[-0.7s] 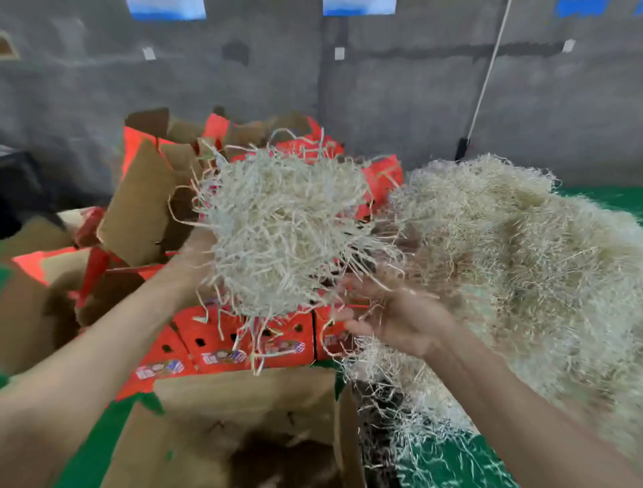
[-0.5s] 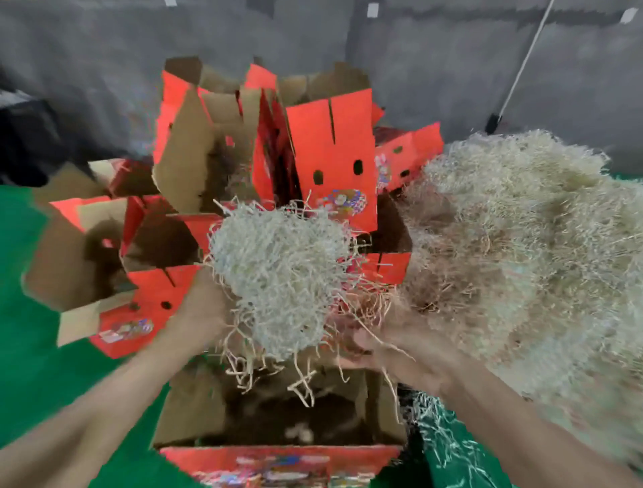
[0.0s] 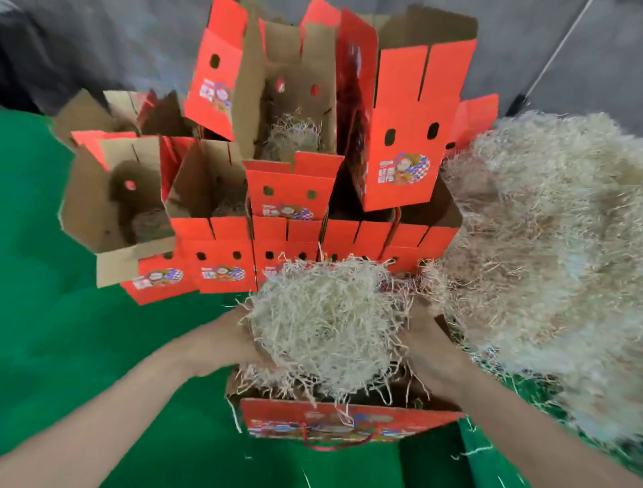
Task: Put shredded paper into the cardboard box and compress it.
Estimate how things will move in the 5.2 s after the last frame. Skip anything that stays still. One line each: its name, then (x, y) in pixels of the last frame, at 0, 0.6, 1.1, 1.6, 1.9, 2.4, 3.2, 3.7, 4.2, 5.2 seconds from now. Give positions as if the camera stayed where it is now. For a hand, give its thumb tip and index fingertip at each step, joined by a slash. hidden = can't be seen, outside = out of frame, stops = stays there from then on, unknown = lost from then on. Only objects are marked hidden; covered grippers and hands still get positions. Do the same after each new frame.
bunch of pale shredded paper: (327, 327) (349, 349) (340, 355) (349, 356) (348, 366) (355, 356) (348, 371) (336, 375) (339, 381) (333, 380)
left hand: (287, 373)/(298, 314) (305, 359)/(301, 356) (307, 354)/(280, 314) (306, 338)/(298, 304) (336, 351)/(342, 313) (359, 356)/(336, 320) (280, 370)/(264, 363) (281, 347)/(273, 352) (324, 362)/(323, 358) (283, 345)/(287, 361)
right hand: (378, 339)/(372, 313) (409, 337)/(405, 314) (394, 355)/(390, 323) (391, 365)/(385, 329) (344, 359)/(350, 336) (365, 331)/(388, 312) (401, 353)/(407, 351) (392, 353)/(393, 357) (373, 318)/(387, 339) (365, 348)/(362, 358)

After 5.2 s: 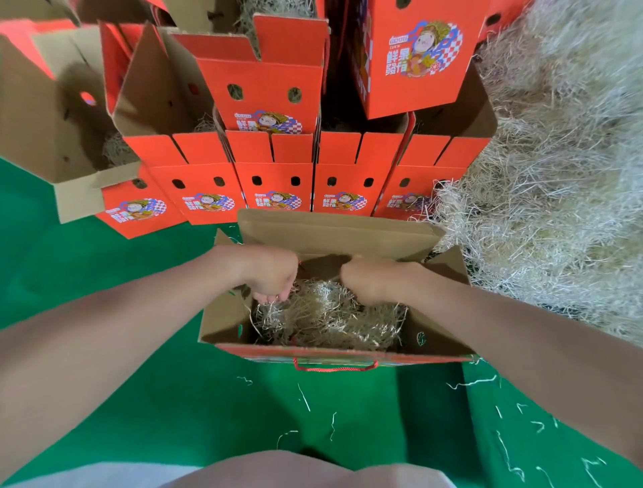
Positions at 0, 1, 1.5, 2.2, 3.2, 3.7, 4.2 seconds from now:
bunch of pale shredded paper: (327, 317) (316, 330) (318, 327) (319, 331) (325, 320) stops
left hand: (271, 281)/(277, 298) (289, 307)/(285, 311) (268, 320)/(268, 319) (286, 301)/(286, 305) (282, 346)/(306, 344) (256, 339)/(258, 336) (263, 310)/(283, 309)
right hand: (363, 284)/(360, 293) (322, 310)/(321, 322) (331, 300)/(328, 305) (333, 321)/(324, 314) (379, 352)/(371, 349) (385, 344)/(380, 341) (380, 324)/(373, 321)

